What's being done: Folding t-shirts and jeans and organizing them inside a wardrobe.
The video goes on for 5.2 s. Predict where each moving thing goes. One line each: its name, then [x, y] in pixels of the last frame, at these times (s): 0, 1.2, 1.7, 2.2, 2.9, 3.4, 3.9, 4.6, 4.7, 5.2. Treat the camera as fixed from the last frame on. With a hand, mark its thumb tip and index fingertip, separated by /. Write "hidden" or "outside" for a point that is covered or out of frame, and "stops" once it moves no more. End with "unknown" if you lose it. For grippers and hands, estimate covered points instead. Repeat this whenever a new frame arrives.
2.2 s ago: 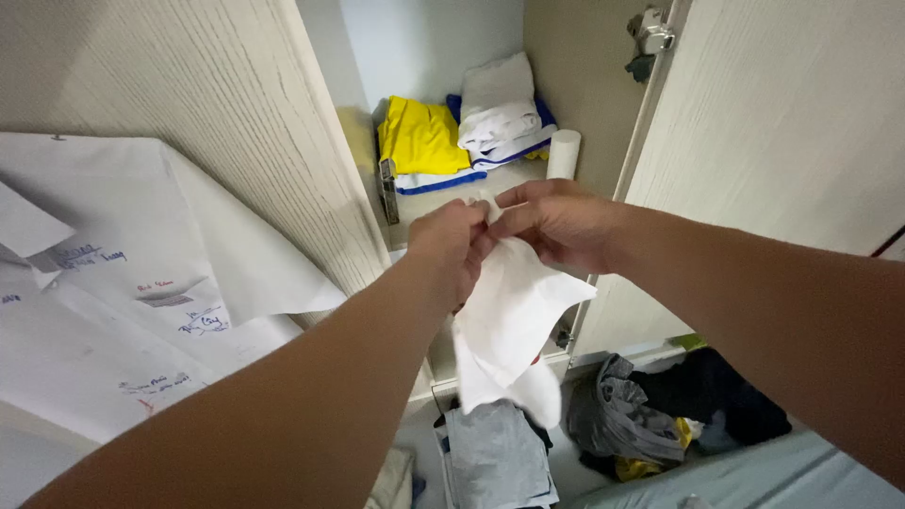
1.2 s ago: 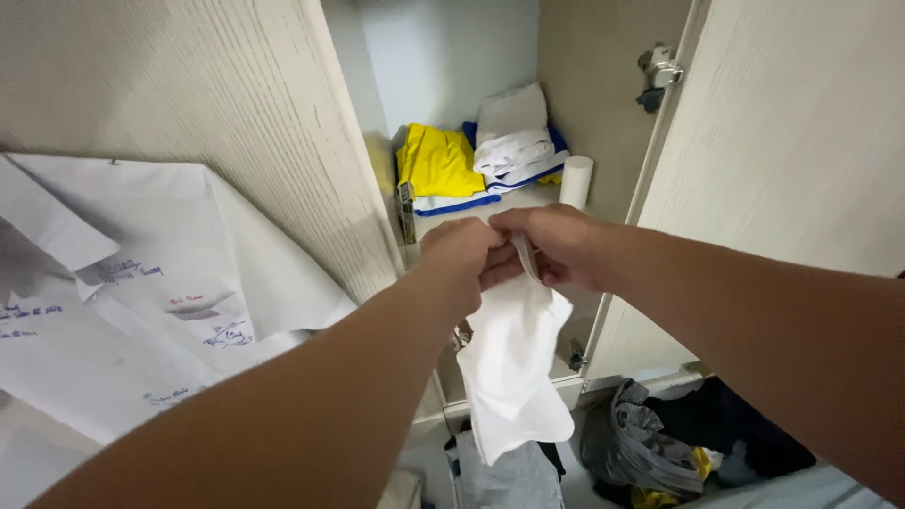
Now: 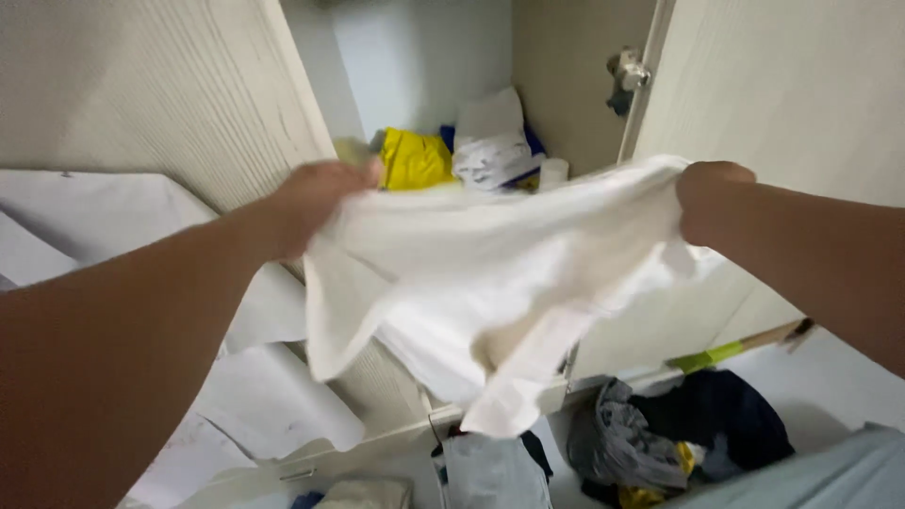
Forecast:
white Marvel t-shirt: [495, 276] [482, 285] [601, 222] [556, 281] [532, 247] [519, 244] [501, 237] [483, 263] stops
left hand: [378, 166]/[378, 189] [536, 79]/[533, 102] [539, 151]/[569, 142] [564, 140]/[563, 120] [398, 159]/[397, 170] [373, 89]/[354, 95] [334, 88]/[316, 91] [322, 117]/[304, 114] [321, 120]/[302, 121] [319, 126]/[299, 125]
right hand: [671, 215]/[675, 218] [532, 145]/[511, 130] [653, 51]/[609, 49] [666, 166]/[575, 163] [657, 73]/[664, 80] [657, 116]/[683, 90] [650, 107]/[677, 88] [644, 131]/[662, 127] [642, 131]/[659, 125] [637, 130]/[654, 124]

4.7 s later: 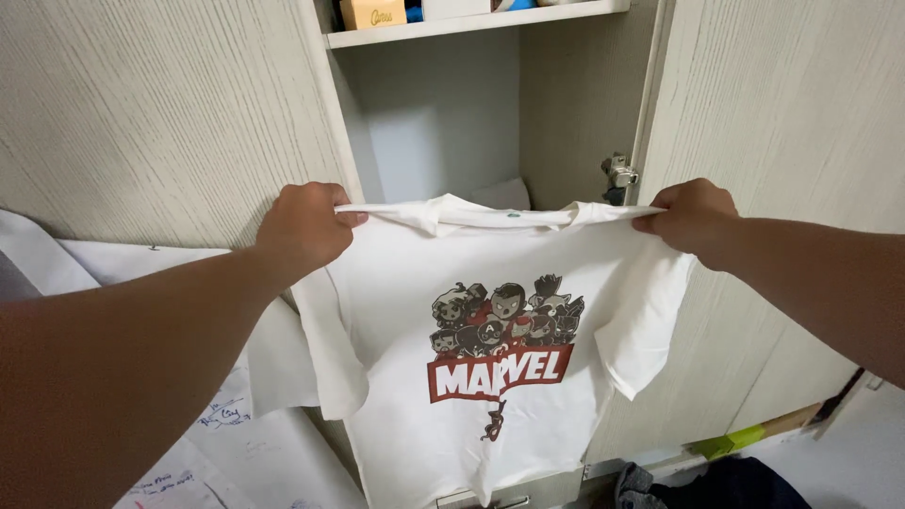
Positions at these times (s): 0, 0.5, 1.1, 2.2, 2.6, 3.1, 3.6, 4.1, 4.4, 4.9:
white Marvel t-shirt: [498, 345] [498, 347] [508, 334] [513, 339] [549, 341] [643, 364] [736, 411] outside outside outside
left hand: [363, 218]/[347, 218] [362, 223]/[344, 222] [357, 217]/[340, 222] [361, 208]/[346, 212] [412, 214]/[395, 216] [539, 222]/[527, 223] [652, 225]/[633, 229] outside/[899, 248] outside outside
right hand: [636, 225]/[651, 221] [632, 225]/[647, 220] [656, 200]/[651, 198] [665, 201]/[671, 192] [714, 210]/[726, 199] [875, 258]/[902, 250] outside outside unknown

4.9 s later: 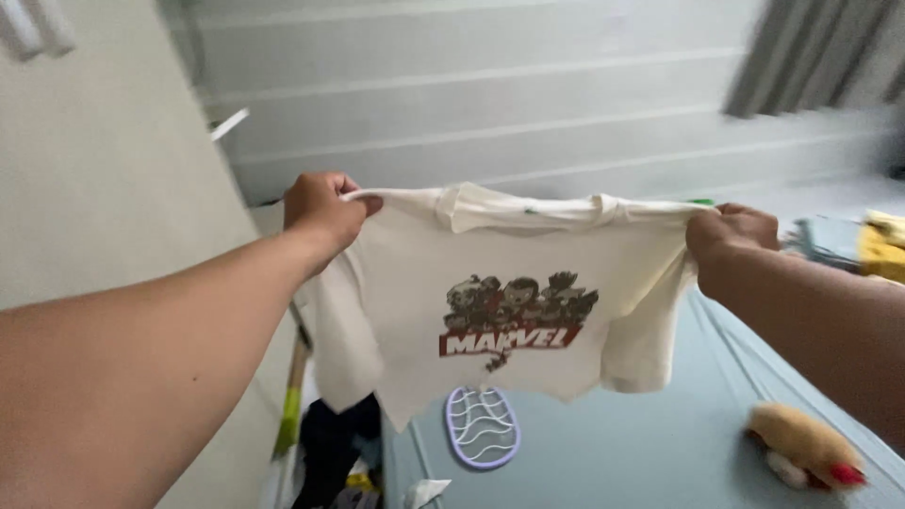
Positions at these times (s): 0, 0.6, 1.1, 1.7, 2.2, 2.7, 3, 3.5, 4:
white Marvel t-shirt: [512, 311] [631, 383] [670, 370] [714, 377] [674, 388] [532, 345] [437, 327] [243, 432] [203, 468]
left hand: [380, 204]/[364, 210] [510, 189]/[495, 194] [557, 188]/[541, 191] [588, 186]/[571, 189] [551, 200]/[534, 209] [389, 200]/[378, 211] [242, 219]/[229, 238] outside outside
right hand: [702, 230]/[703, 220] outside unknown

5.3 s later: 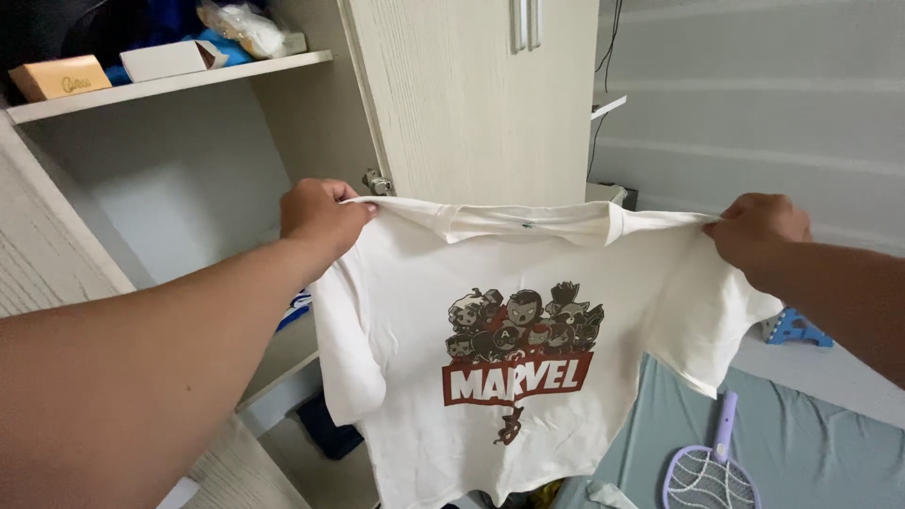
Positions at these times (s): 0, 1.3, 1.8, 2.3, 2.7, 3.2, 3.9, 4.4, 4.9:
white Marvel t-shirt: [518, 348] [528, 388] [505, 384] [591, 398] [660, 408] [670, 385] [636, 348] [510, 362] [465, 396]
left hand: [374, 209]/[363, 219] [368, 242]/[376, 253] [409, 251]/[398, 259] [513, 270]/[507, 286] [568, 239]/[545, 252] [588, 197]/[572, 212] [555, 161]/[541, 175] [403, 209]/[396, 221] [355, 283]/[347, 297]
right hand: [706, 230]/[725, 231] [621, 255]/[631, 283] [630, 249]/[623, 270] [767, 253]/[748, 267] [828, 291]/[814, 293] [875, 258]/[879, 264] [832, 226]/[846, 228] [615, 217]/[619, 216] [533, 257]/[545, 257]

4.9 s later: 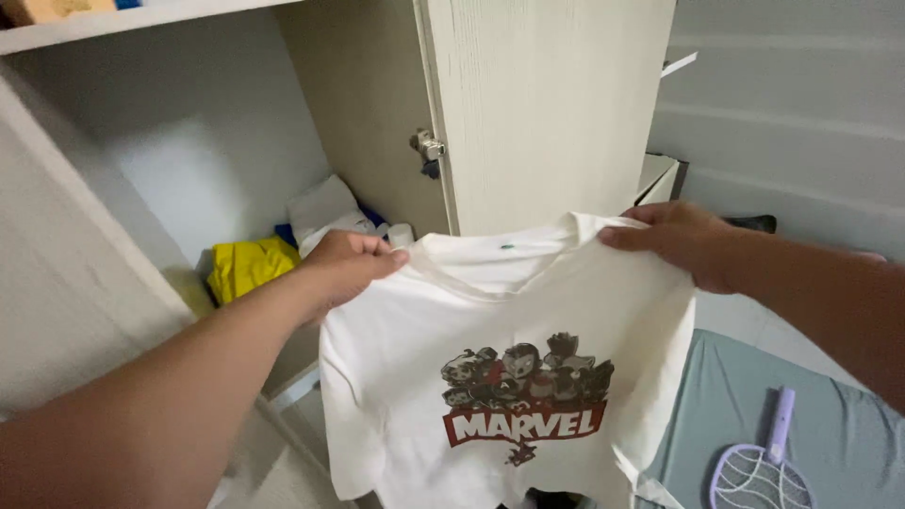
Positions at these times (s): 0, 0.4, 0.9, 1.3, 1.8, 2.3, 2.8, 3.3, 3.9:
white Marvel t-shirt: [518, 382] [567, 332] [634, 306] [679, 324] [707, 342] [673, 340] [505, 387] [468, 408] [490, 415]
left hand: [401, 254]/[392, 268] [501, 195]/[488, 213] [606, 181]/[589, 198] [671, 208]/[642, 225] [674, 228]/[650, 238] [557, 198]/[556, 210] [390, 301]/[386, 307] [390, 295]/[394, 308] [393, 310]/[414, 308]
right hand: [603, 235]/[611, 234] [705, 195]/[725, 190] [815, 167]/[809, 177] [868, 179]/[860, 191] [886, 189]/[874, 202] [781, 158]/[742, 184] [541, 217]/[538, 241] [402, 291]/[414, 296] [401, 321]/[397, 328]

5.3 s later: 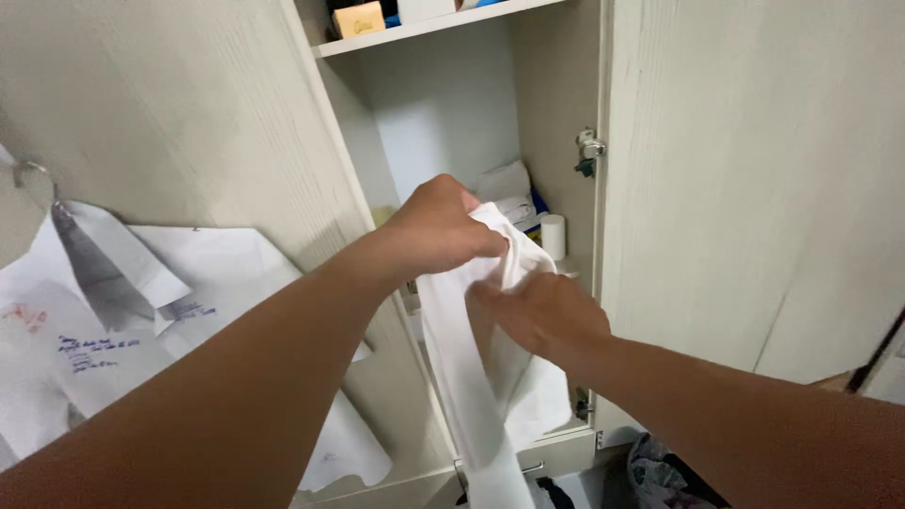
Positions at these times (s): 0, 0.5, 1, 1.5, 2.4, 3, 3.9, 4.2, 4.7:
white Marvel t-shirt: [488, 361] [450, 347] [434, 360] [484, 323] [483, 408] [565, 421] [478, 402] [471, 410] [476, 403]
left hand: [496, 248]/[483, 238] [444, 246]/[438, 236] [393, 268]/[367, 268] [374, 161]/[429, 185] [340, 227]/[376, 231] [456, 341]/[495, 376] [421, 342]/[406, 312] [423, 366]/[416, 356] [432, 366]/[423, 361]
right hand: [476, 294]/[523, 331] [538, 356]/[548, 352] [590, 340]/[600, 333] [603, 255]/[617, 259] [539, 374]/[510, 404] [604, 300]/[566, 334] [513, 312]/[506, 324] [506, 328]/[504, 342] [513, 342]/[516, 358]

